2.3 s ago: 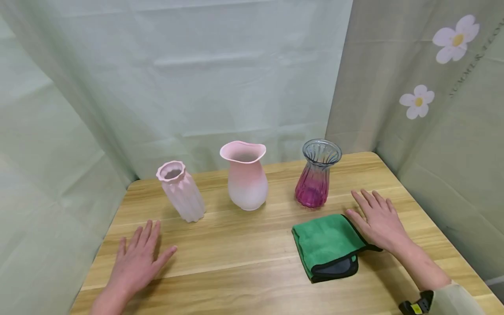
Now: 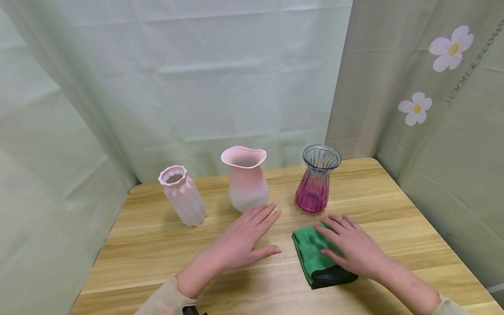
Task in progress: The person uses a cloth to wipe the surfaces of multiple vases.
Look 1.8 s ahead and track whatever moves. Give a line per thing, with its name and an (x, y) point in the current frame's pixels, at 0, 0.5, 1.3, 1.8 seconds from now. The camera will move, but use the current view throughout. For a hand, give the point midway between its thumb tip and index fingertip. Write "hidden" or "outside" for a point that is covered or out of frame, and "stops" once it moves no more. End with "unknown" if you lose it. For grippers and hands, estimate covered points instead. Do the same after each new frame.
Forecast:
left hand: (271, 230) (285, 206) (298, 173) (308, 170)
right hand: (309, 240) (308, 247) (309, 253) (308, 255)

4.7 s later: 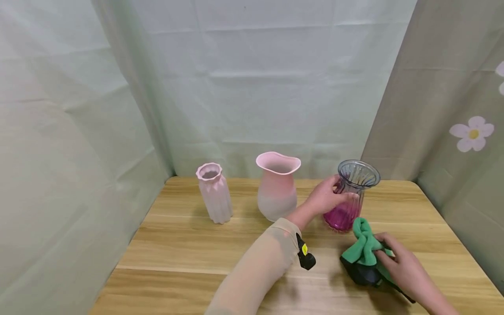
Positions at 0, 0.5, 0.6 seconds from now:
green cloth with black trim: (365, 254) (389, 222) (392, 216)
right hand: (362, 247) (390, 222) (392, 216)

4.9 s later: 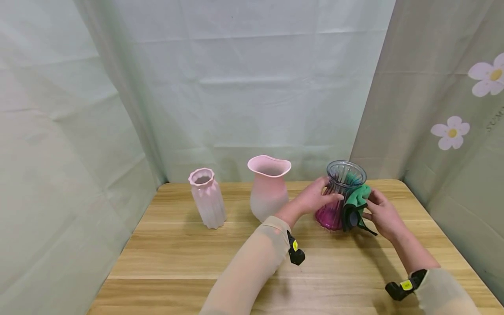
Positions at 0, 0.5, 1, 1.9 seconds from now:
green cloth with black trim: (357, 204) (360, 196) (363, 187) (354, 214)

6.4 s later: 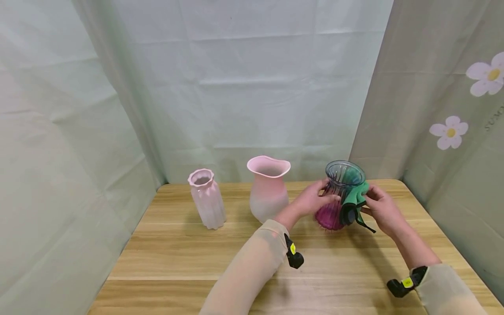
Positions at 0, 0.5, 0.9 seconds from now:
green cloth with black trim: (354, 202) (354, 214) (353, 212)
right hand: (351, 194) (348, 211) (350, 206)

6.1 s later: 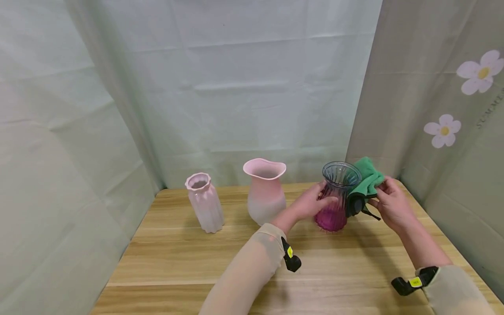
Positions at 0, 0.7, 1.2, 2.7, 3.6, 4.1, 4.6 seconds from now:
green cloth with black trim: (365, 185) (355, 194) (352, 214) (363, 184) (352, 213) (352, 211) (355, 194)
right hand: (362, 182) (348, 185) (346, 203) (359, 177) (347, 205) (347, 202) (351, 188)

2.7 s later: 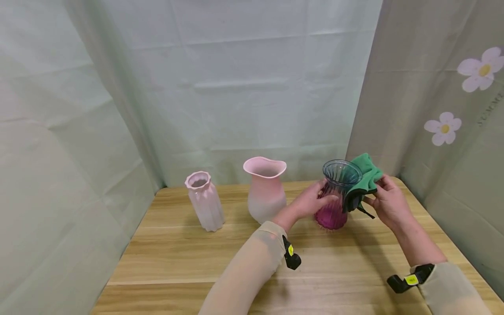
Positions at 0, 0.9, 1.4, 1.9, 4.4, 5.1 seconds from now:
green cloth with black trim: (363, 182) (353, 211) (352, 209) (355, 192) (370, 183) (360, 185)
right hand: (359, 176) (348, 203) (348, 201) (351, 186) (368, 180) (351, 178)

